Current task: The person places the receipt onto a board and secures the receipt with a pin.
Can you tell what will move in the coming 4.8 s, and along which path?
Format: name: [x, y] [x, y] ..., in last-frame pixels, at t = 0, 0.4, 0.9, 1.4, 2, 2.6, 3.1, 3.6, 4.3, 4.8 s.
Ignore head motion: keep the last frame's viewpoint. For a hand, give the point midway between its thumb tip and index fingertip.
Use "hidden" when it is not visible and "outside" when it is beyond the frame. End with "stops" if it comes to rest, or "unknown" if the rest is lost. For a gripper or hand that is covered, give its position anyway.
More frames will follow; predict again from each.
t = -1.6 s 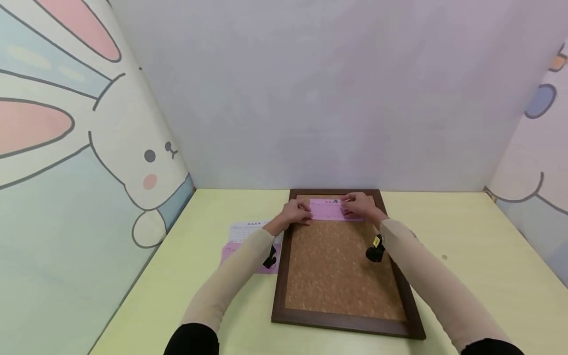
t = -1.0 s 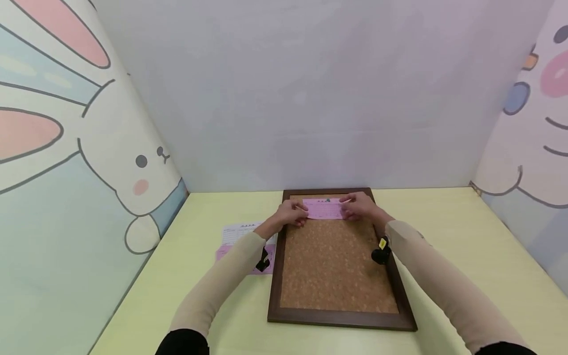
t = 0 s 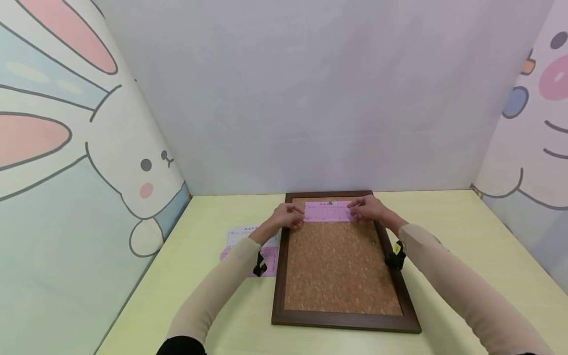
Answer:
left hand: [305, 218] [303, 218] [300, 219] [296, 219] [289, 220] [284, 219] [278, 216] [274, 217] [266, 220] [260, 223]

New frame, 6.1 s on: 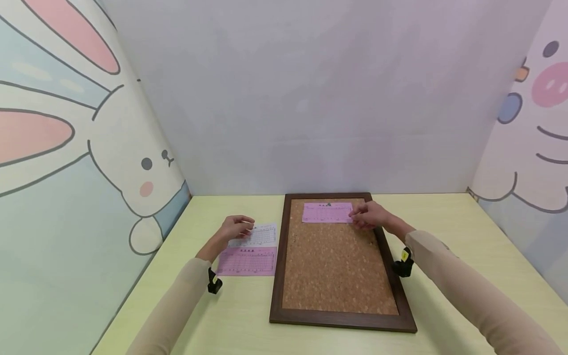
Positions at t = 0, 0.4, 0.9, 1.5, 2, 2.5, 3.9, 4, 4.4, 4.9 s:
left hand: [251, 226] [247, 226] [242, 225] [232, 227] [227, 229] [226, 232] stops

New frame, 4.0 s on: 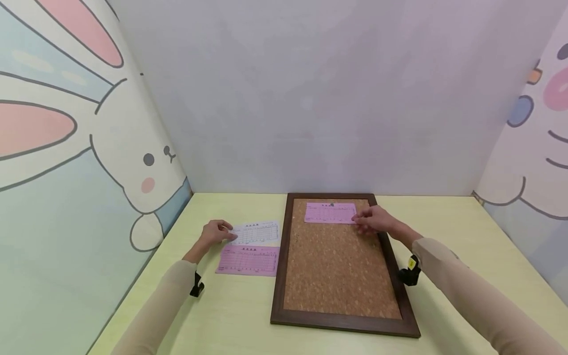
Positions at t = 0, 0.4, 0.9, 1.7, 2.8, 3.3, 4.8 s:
white paper receipt: [254, 234] [253, 231] [253, 230] [255, 229] [255, 230] [253, 230] [245, 219]
left hand: [230, 235] [229, 233] [230, 233] [227, 235] [232, 231] [229, 232] [219, 224]

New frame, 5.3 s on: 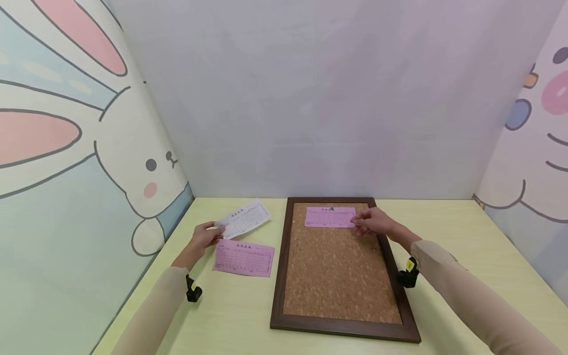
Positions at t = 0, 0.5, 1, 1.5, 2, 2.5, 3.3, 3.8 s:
white paper receipt: [244, 220] [242, 216] [242, 213] [246, 211] [253, 208] [256, 208] [267, 208] [274, 210]
pink paper receipt: [244, 258] [243, 257] [244, 256] [246, 256] [244, 280] stops
left hand: [217, 228] [217, 228] [219, 226] [222, 224] [230, 221] [235, 220] [243, 220] [250, 220]

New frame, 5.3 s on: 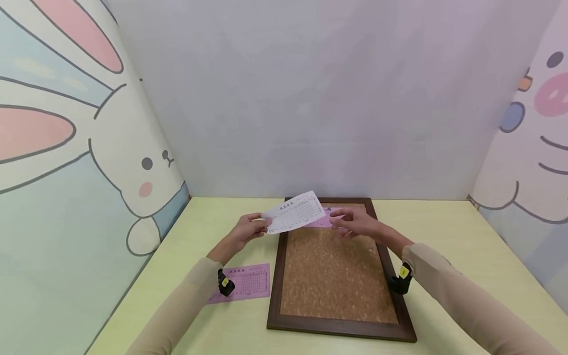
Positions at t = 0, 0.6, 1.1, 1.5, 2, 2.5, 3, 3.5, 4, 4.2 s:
white paper receipt: [294, 213] [298, 214] [299, 216] [302, 223] [306, 229] [309, 229] [314, 227] [318, 226] stops
left hand: [270, 222] [273, 222] [275, 223] [278, 228] [282, 233] [282, 230] [285, 229] [290, 226] stops
right hand: [333, 220] [329, 222] [328, 222] [331, 220] [333, 222] [337, 221] [342, 220] [347, 220] [351, 221] [352, 223]

